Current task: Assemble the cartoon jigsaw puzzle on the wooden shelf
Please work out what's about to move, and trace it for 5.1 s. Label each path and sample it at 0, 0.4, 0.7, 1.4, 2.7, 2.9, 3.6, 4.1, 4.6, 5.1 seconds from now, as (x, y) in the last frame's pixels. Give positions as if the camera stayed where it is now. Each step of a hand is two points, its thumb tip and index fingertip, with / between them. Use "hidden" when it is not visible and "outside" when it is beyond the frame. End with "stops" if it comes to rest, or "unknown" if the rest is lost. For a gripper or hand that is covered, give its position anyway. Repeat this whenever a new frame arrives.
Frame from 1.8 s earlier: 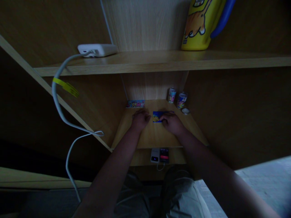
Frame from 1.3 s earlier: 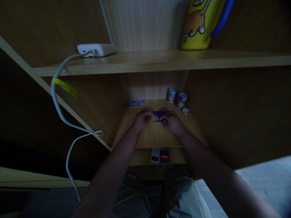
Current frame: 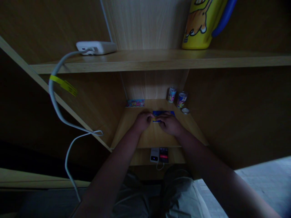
dark blue cartoon jigsaw puzzle: (162, 114) (162, 114) (162, 114) (160, 115) (140, 123) (139, 122) (133, 118) (137, 107) (136, 104) (136, 103)
light blue cartoon jigsaw puzzle: (135, 103) (135, 103) (135, 103) (135, 103) (136, 104) (141, 105) (159, 109) (162, 111) (161, 111) (156, 114)
left hand: (150, 117)/(155, 119) (151, 117)/(156, 119) (150, 117)/(155, 117) (155, 118)/(156, 119) (153, 131)/(149, 122) (150, 127)/(146, 122) (145, 120)/(140, 114) (146, 109)/(142, 105) (143, 107)/(137, 106) (143, 107)/(137, 104)
right hand: (160, 123)/(155, 122) (161, 123)/(154, 119) (160, 123)/(155, 118) (170, 117)/(166, 113) (144, 110)/(143, 107) (147, 109)/(146, 107) (161, 111)/(162, 111) (162, 114)/(162, 113) (161, 113)/(161, 112) (159, 115)/(158, 116)

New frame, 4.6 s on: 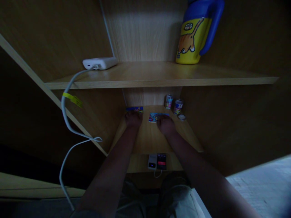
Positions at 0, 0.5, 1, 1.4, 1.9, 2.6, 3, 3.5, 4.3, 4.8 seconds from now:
light blue cartoon jigsaw puzzle: (158, 118) (154, 120) (149, 125) (150, 125) (149, 126) (150, 125) (150, 126) (149, 128) stops
left hand: (141, 114)/(136, 112) (141, 113)/(136, 110) (141, 120)/(141, 119) (142, 120)/(143, 120) (142, 119)/(142, 120) (142, 120)/(143, 121) (145, 120)/(145, 121) (151, 124)/(149, 127) stops
right hand: (159, 119)/(160, 118) (157, 122)/(156, 123) (153, 125)/(152, 125) (155, 123)/(158, 117) (154, 124)/(156, 118) (156, 122)/(157, 118) (159, 121)/(161, 120) (157, 123)/(157, 121) (156, 122)/(157, 122) (156, 120)/(157, 120)

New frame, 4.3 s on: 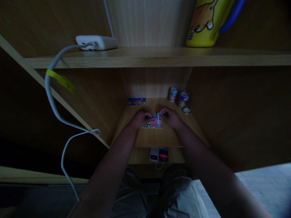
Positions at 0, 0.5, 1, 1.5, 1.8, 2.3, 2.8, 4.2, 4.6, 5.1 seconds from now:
left hand: (154, 119)/(152, 120) (154, 119)/(152, 120) (155, 119)/(152, 120) (154, 119)/(151, 120) (154, 118)/(151, 120) (156, 117)/(154, 119) (158, 118)/(156, 120) (157, 117)/(155, 120) (157, 117)/(155, 120) (157, 117)/(158, 117)
right hand: (159, 114)/(159, 114) (159, 112)/(160, 113) (164, 113)/(163, 110) (166, 111)/(164, 111) (160, 114)/(162, 114) (161, 114)/(159, 114) (165, 112)/(166, 112) (165, 113)/(165, 114) (165, 110)/(164, 110) (158, 115)/(157, 115)

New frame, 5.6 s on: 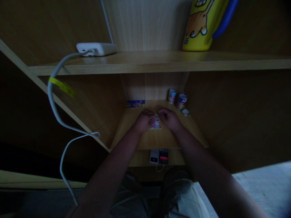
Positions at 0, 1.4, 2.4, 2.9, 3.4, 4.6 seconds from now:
left hand: (156, 119)/(156, 120) (156, 120)/(158, 121) (152, 119)/(153, 118) (151, 117)/(150, 117) (151, 118)/(151, 117) (151, 117)/(153, 117)
right hand: (161, 114)/(158, 114) (157, 116)/(157, 118) (160, 116)/(158, 114) (156, 121)/(155, 119) (156, 120)/(156, 119) (155, 121)/(151, 121)

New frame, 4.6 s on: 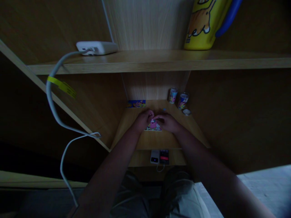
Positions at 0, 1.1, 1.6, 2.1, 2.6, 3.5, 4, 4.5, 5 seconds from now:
left hand: (152, 116)/(154, 116) (148, 120)/(152, 122) (147, 118)/(153, 120) (154, 119)/(152, 119) (158, 123)/(153, 120) (154, 119)/(154, 119) (155, 117)/(155, 117) (156, 117)/(155, 119) (158, 122)/(156, 120)
right hand: (156, 121)/(152, 121) (154, 122)/(153, 120) (155, 121)/(153, 117) (157, 118)/(156, 114) (164, 116)/(162, 115) (155, 120)/(158, 123) (155, 119)/(156, 122) (158, 115)/(160, 118) (159, 114)/(161, 116)

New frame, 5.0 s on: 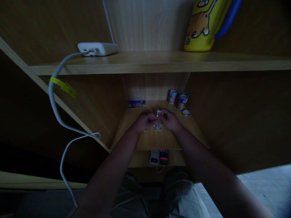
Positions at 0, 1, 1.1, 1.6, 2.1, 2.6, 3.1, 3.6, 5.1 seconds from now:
left hand: (157, 122)/(156, 121) (155, 119)/(155, 117) (155, 118)/(155, 116) (154, 117)/(154, 115) (152, 117)/(155, 118) (147, 117)/(152, 116) (149, 120)/(153, 122) (147, 118)/(151, 120) (150, 118)/(153, 120)
right hand: (159, 114)/(160, 117) (162, 116)/(159, 117) (159, 117)/(157, 118) (156, 117)/(157, 119) (160, 115)/(159, 116) (156, 121)/(159, 120) (160, 113)/(159, 114) (159, 117)/(159, 118) (158, 121)/(160, 122)

